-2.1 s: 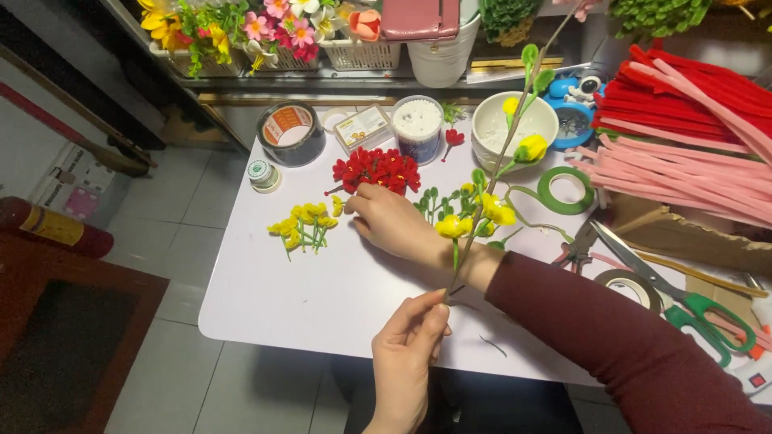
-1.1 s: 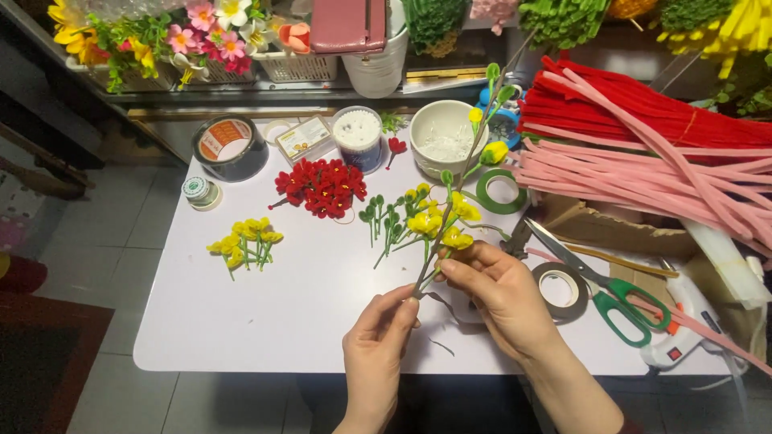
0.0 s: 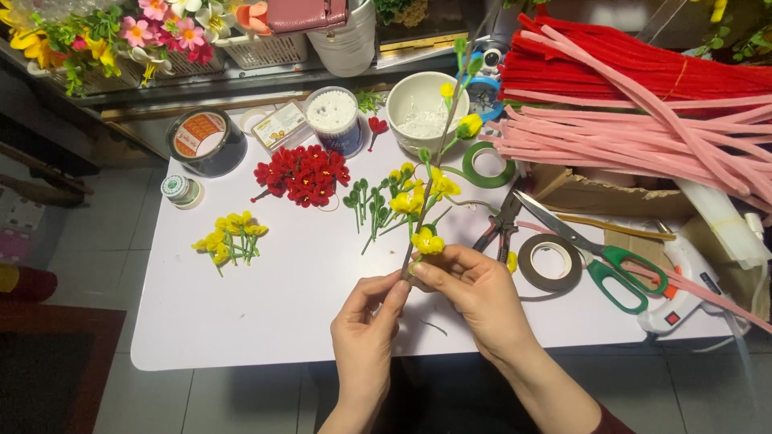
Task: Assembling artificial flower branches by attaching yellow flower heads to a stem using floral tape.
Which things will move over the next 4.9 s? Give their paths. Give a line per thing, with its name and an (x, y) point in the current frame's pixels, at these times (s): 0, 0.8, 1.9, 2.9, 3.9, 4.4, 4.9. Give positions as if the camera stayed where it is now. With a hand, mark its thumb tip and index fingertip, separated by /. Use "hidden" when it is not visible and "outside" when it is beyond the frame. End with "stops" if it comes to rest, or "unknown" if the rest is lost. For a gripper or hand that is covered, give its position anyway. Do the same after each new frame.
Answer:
brown branch with yellow blossoms: (439, 159) (459, 166) (503, 167) (496, 164) (584, 197) (606, 172) (605, 170)
open yellow flower head: (427, 242) (441, 247) (436, 229) (434, 233) (491, 237) (485, 261) (487, 267)
left hand: (403, 287)/(405, 277) (414, 292)/(422, 292) (422, 288)/(430, 284) (416, 288)/(424, 300) (445, 268)/(441, 241) (482, 275)/(480, 270) (470, 276)/(478, 263)
right hand: (418, 271)/(417, 263) (424, 265)/(421, 259) (430, 275)/(435, 268) (431, 281)/(432, 250) (467, 276)/(460, 261) (468, 291)/(460, 263) (465, 288)/(466, 285)

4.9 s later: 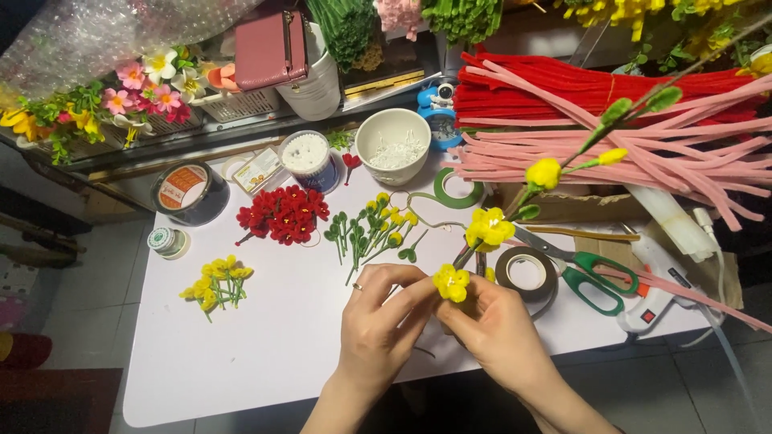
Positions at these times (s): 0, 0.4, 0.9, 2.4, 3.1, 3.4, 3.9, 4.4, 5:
brown branch with yellow blossoms: (543, 183) (526, 177) (521, 180) (504, 165) (512, 170) (512, 171) (557, 172) (594, 164) (600, 171)
open yellow flower head: (451, 283) (452, 272) (447, 256) (480, 250) (471, 246) (460, 244) (496, 220) (556, 232) (552, 235)
strip of brown floral tape: hidden hidden hidden hidden (455, 318) (451, 326) (483, 315) (518, 326) (511, 329)
left hand: (431, 293)/(436, 281) (430, 315)/(414, 284) (412, 305)/(409, 292) (441, 302)/(439, 296) (430, 304)/(428, 294) (431, 308)/(436, 316) (463, 289)/(466, 292) (506, 288)/(503, 280) (505, 301)/(489, 281)
right hand: (438, 306)/(439, 302) (431, 293)/(428, 279) (425, 290)/(422, 275) (447, 290)/(450, 289) (445, 285)/(445, 281) (447, 305)/(437, 300) (480, 281)/(477, 278) (514, 277)/(515, 270) (510, 281)/(511, 276)

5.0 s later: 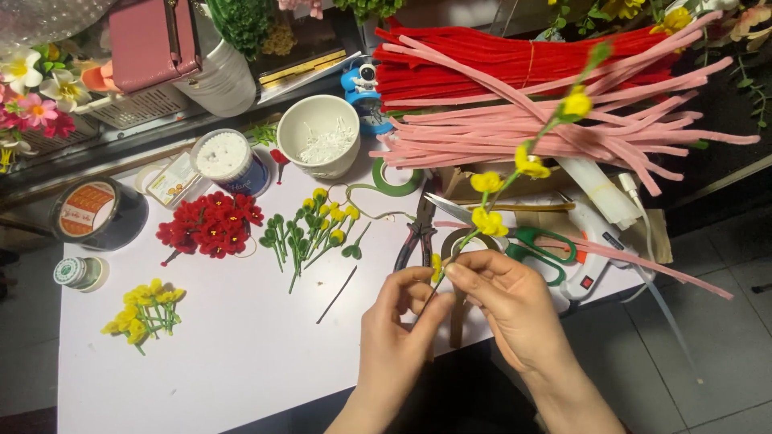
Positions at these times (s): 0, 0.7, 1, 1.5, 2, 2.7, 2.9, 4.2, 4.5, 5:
brown branch with yellow blossoms: (528, 151) (458, 142) (476, 133) (514, 152) (484, 143) (468, 146) (467, 147) (419, 119) (429, 117) (410, 122)
open yellow flower head: (489, 222) (453, 209) (463, 216) (468, 218) (475, 222) (446, 219) (445, 221) (426, 218) (420, 219) (377, 223)
strip of brown floral tape: (457, 323) (444, 314) (433, 315) (431, 311) (435, 326) hidden hidden hidden hidden hidden
left hand: (447, 298)/(431, 278) (429, 312)/(440, 333) (413, 313)/(407, 320) (420, 308)/(404, 298) (411, 324)/(420, 346) (398, 326)/(403, 335) (397, 332)/(404, 341) (385, 321)/(394, 326) (382, 317)/(373, 310) (367, 322)/(372, 321)
right hand: (453, 274)/(454, 268) (443, 289)/(444, 287) (430, 286)/(429, 283) (426, 279)/(424, 276) (431, 304)/(427, 300) (411, 308)/(406, 278) (412, 316)/(412, 303) (397, 312)/(398, 308) (382, 300)/(387, 293) (374, 310)/(379, 308)

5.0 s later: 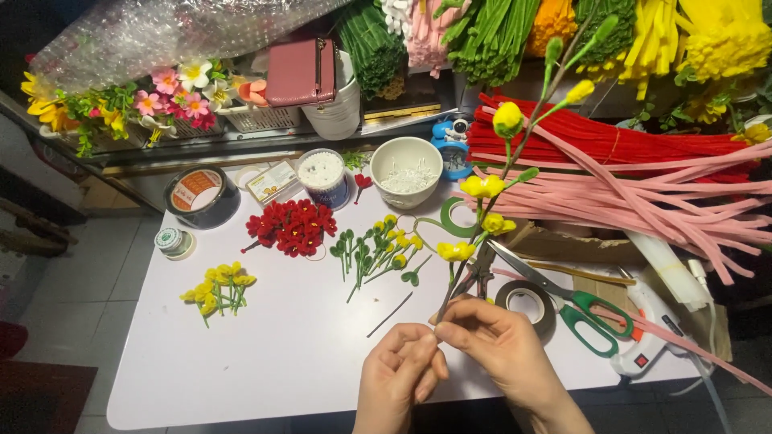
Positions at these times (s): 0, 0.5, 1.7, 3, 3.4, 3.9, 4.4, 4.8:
brown branch with yellow blossoms: (507, 171) (477, 191) (445, 201) (474, 215) (456, 206) (410, 203) (410, 200) (396, 197)
open yellow flower head: (456, 252) (436, 256) (410, 269) (425, 277) (417, 270) (385, 263) (384, 264) (375, 261)
strip of brown floral tape: hidden hidden (439, 351) (449, 354) (441, 348) (421, 339) (419, 335) (416, 332)
left hand: (431, 339)/(434, 340) (416, 337)/(427, 315) (402, 346)/(409, 323) (418, 351)/(428, 333) (407, 346)/(417, 326) (383, 338)/(392, 318) (381, 338)/(391, 319) (377, 336)/(385, 315)
right hand: (441, 330)/(444, 328) (425, 332)/(428, 331) (447, 272)/(452, 256) (429, 289)/(441, 255) (433, 311)/(436, 265) (428, 273)/(410, 288) (397, 250)/(381, 248) (412, 243)/(408, 240)

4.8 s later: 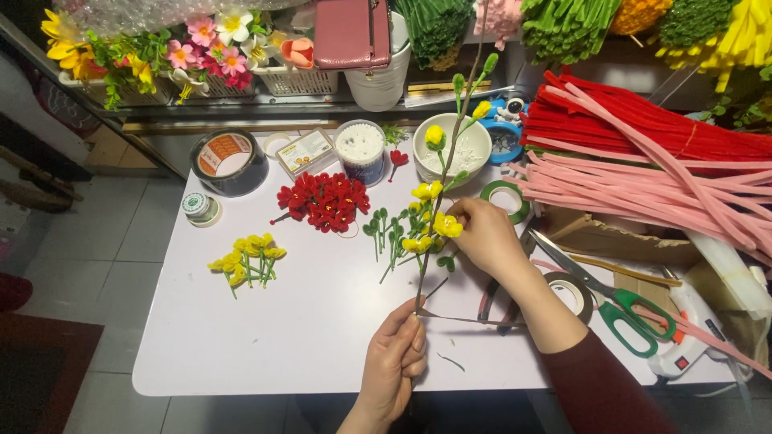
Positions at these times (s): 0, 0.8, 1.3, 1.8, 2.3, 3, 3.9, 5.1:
brown branch with yellow blossoms: (444, 178) (483, 197) (513, 199) (526, 211) (530, 197) (540, 207) (521, 203) (508, 212)
open yellow flower head: (416, 244) (451, 247) (475, 250) (487, 255) (481, 260) (498, 268) (498, 254) (483, 233)
yellow flower bud with green stem: hidden (474, 284) (498, 285) (502, 288) (494, 291) (500, 295) (531, 288) hidden
strip of brown floral tape: (456, 319) (473, 328) (488, 336) (490, 341) (489, 344) (497, 350) (493, 337) (481, 356)
left hand: (415, 321)/(423, 300) (438, 327)/(449, 308) (457, 336)/(466, 314) (461, 336)/(467, 328) (460, 333)/(460, 336) (462, 341)/(462, 351) (464, 331)/(464, 337) (462, 360)/(458, 358)
right hand: (455, 228)/(450, 224) (472, 298)/(474, 268) (494, 300)/(501, 275) (498, 303)/(505, 280) (489, 307)/(498, 283) (493, 311)/(505, 284) (526, 296)/(526, 274) (489, 371)/(494, 377)

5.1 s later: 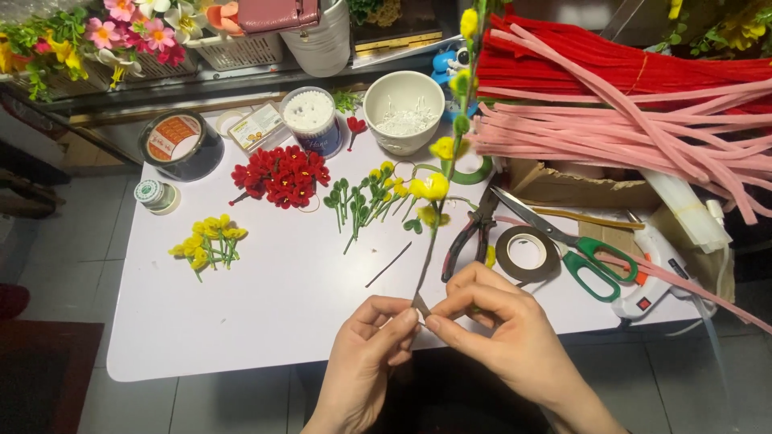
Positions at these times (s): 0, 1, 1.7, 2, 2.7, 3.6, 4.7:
brown branch with yellow blossoms: (451, 163) (424, 152) (430, 142) (473, 135) (482, 132) (484, 139) (488, 148)
open yellow flower head: (428, 187) (421, 199) (408, 200) (437, 209) (447, 209) stops
yellow flower bud with green stem: hidden (481, 292) (492, 268) (490, 214) (456, 233) (447, 239) (446, 241)
strip of brown floral tape: (422, 307) (420, 279) (427, 275) (437, 277) (437, 287) hidden hidden
left hand: (413, 315)/(411, 313) (397, 283)/(394, 269) (391, 275)/(399, 274) (409, 280)/(415, 281) (416, 279)/(419, 290) (414, 279)/(415, 292) (414, 285)/(420, 293)
right hand: (430, 322)/(435, 326) (440, 303)/(442, 305) (473, 274)/(458, 243) (477, 222)/(490, 178) (440, 243)/(453, 202) (429, 272)/(432, 268) (424, 286)/(432, 265)

